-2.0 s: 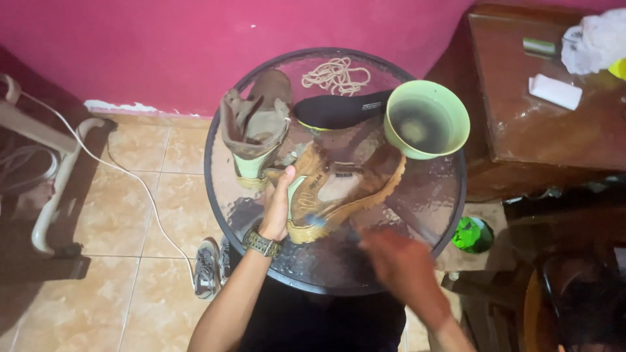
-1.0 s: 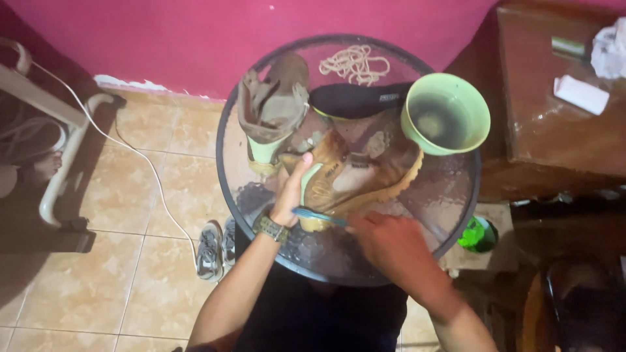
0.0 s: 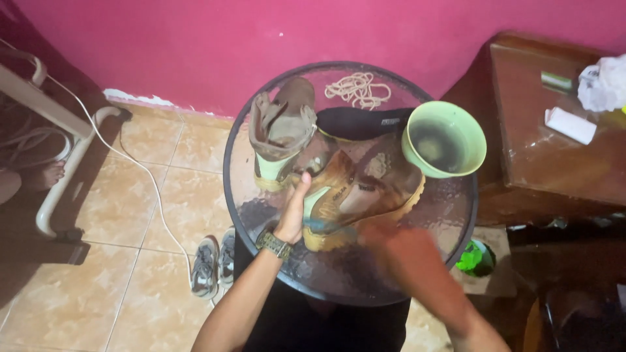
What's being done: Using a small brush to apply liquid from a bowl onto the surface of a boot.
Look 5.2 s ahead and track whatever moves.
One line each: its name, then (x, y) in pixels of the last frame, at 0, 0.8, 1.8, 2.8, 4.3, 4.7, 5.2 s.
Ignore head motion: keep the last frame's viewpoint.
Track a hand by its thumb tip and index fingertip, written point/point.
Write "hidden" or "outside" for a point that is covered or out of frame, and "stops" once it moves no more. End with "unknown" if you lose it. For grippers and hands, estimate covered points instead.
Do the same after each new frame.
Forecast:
blue toothbrush: (337, 228) (353, 208) (350, 204) (350, 220) (337, 266) (359, 256) (335, 257)
left hand: (311, 165)/(306, 168) (301, 172)/(324, 168) (297, 171)/(316, 159) (310, 180)/(297, 172) (309, 174)/(308, 170) stops
right hand: (373, 250)/(372, 246) (379, 228)/(368, 215) (376, 226)/(373, 212) (375, 240)/(373, 224) (357, 284)/(357, 272) (376, 278)/(376, 268) (351, 276)/(351, 265)

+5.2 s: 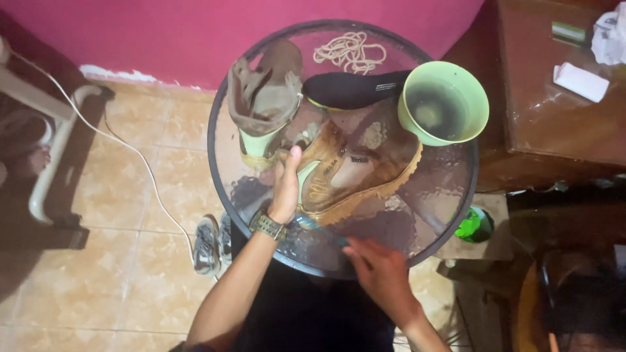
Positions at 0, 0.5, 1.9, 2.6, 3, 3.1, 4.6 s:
blue toothbrush: (328, 235) (347, 231) (370, 210) (379, 211) (410, 194) (390, 207) (415, 174)
left hand: (296, 149)/(292, 146) (295, 149)/(309, 142) (300, 139)/(308, 138) (306, 134)/(311, 134) (301, 136)/(306, 138) (301, 139)/(306, 142) (302, 141)/(307, 144)
right hand: (345, 253)/(345, 241) (366, 251)/(366, 241) (383, 235)/(382, 230) (391, 227)/(390, 227) (410, 217)/(412, 210) (399, 223)/(399, 220) (421, 196)/(418, 189)

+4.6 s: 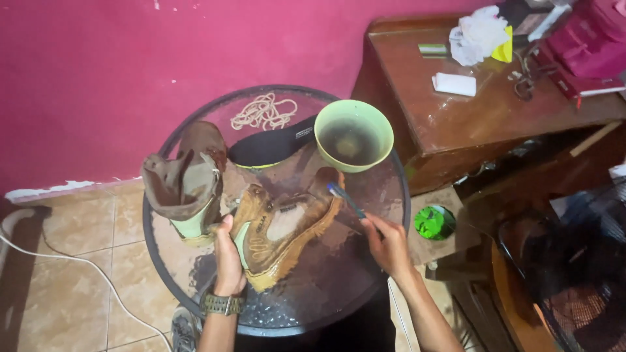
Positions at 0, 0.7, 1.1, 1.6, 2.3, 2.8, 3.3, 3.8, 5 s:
blue toothbrush: (350, 203) (352, 202) (361, 196) (359, 207) (339, 246) (321, 257) (334, 250) (334, 249) (319, 257)
left hand: (232, 209)/(242, 209) (228, 220)/(248, 209) (227, 217)/(249, 206) stops
right hand: (362, 221)/(357, 215) (367, 222)/(364, 218) (371, 214)/(367, 208) (370, 227)/(370, 220) (355, 260)/(355, 251) (338, 270)/(336, 261) (349, 267)/(348, 266) (352, 266)/(352, 257) (336, 274)/(336, 264)

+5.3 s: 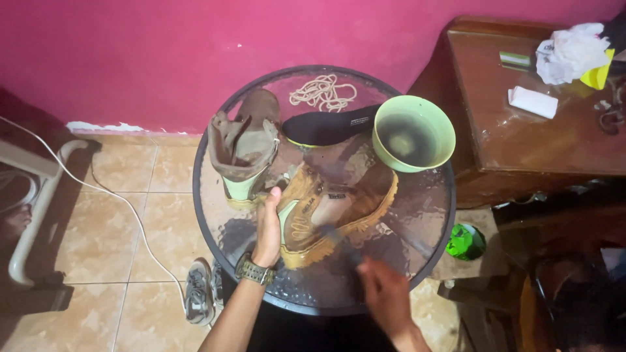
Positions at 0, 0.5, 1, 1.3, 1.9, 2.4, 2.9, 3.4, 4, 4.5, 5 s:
blue toothbrush: (347, 249) (344, 253) (325, 266) (317, 280) (322, 264) (369, 236) (391, 221) (351, 252) (358, 232) (363, 250) (348, 254)
left hand: (276, 189)/(294, 186) (280, 193)/(280, 193) (279, 191)/(287, 190) (279, 193)/(282, 184) (279, 192)/(286, 189) (279, 193)/(280, 188) (280, 194)/(282, 187) (281, 191)/(282, 180) (277, 192)/(289, 189) (280, 196)/(286, 207) (280, 196)/(284, 184)
right hand: (362, 270)/(360, 263) (362, 274)/(360, 267) (346, 286)/(349, 279) (335, 298)/(337, 292) (343, 286)/(351, 286) (383, 261)/(385, 276) (405, 247)/(404, 245) (370, 271)/(365, 267) (375, 253)/(380, 247) (381, 274)/(383, 281) (369, 271)/(380, 287)

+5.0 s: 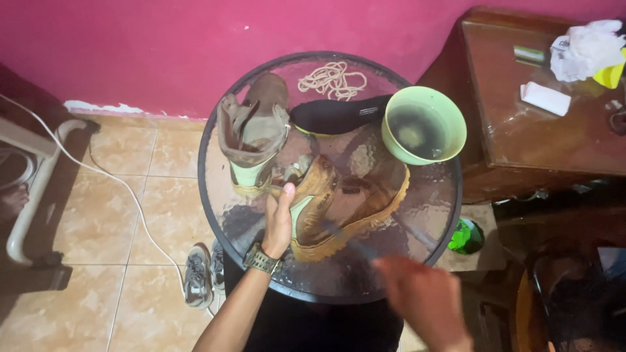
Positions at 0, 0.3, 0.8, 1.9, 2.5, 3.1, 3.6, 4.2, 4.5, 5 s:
blue toothbrush: (356, 246) (375, 221) (338, 230) (357, 207) (357, 208) (379, 198) (390, 207) (409, 200) (384, 213) (395, 209)
left hand: (291, 184)/(294, 172) (292, 183)/(304, 187) (299, 180)/(287, 172) (306, 179)/(294, 169) (304, 176)/(291, 170) (307, 173)/(291, 165) (303, 178)/(291, 166) (306, 184)/(294, 169) (298, 197)/(296, 176) (297, 201)/(298, 180)
right hand: (377, 264)/(386, 281) (404, 222)/(405, 217) (351, 228)/(364, 218) (372, 206)/(384, 190) (371, 212)/(384, 206) (392, 208)/(405, 211) (406, 221)/(416, 224) (413, 222)/(422, 230) (397, 228)/(406, 230) (406, 225)/(416, 234)

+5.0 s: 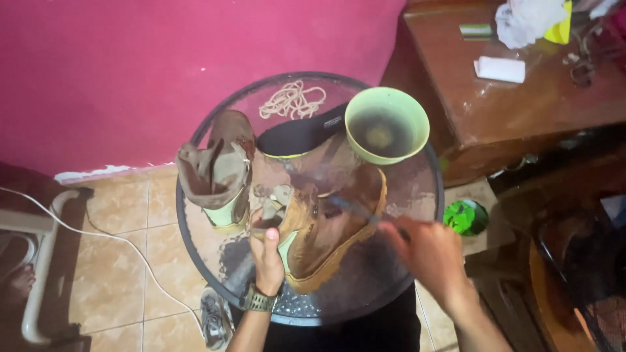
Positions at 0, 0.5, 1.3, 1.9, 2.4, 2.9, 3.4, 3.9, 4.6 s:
blue toothbrush: (367, 215) (383, 218) (394, 214) (359, 228) (360, 213) (355, 217) (345, 214) (333, 221) (393, 143)
left hand: (269, 232)/(268, 210) (268, 230)/(264, 209) (269, 231)/(263, 206) (268, 231)/(259, 211) (269, 232)/(260, 209) (271, 233)/(262, 207) (273, 234)/(261, 207) (268, 234)/(249, 206) (274, 234)/(277, 222)
right hand: (380, 229)/(395, 233) (399, 235)/(410, 241) (408, 229)/(413, 238) (380, 245)/(389, 249) (372, 227)/(381, 236) (369, 242)/(365, 212) (366, 246)/(354, 223) (351, 248)/(345, 229) (409, 164)/(404, 152)

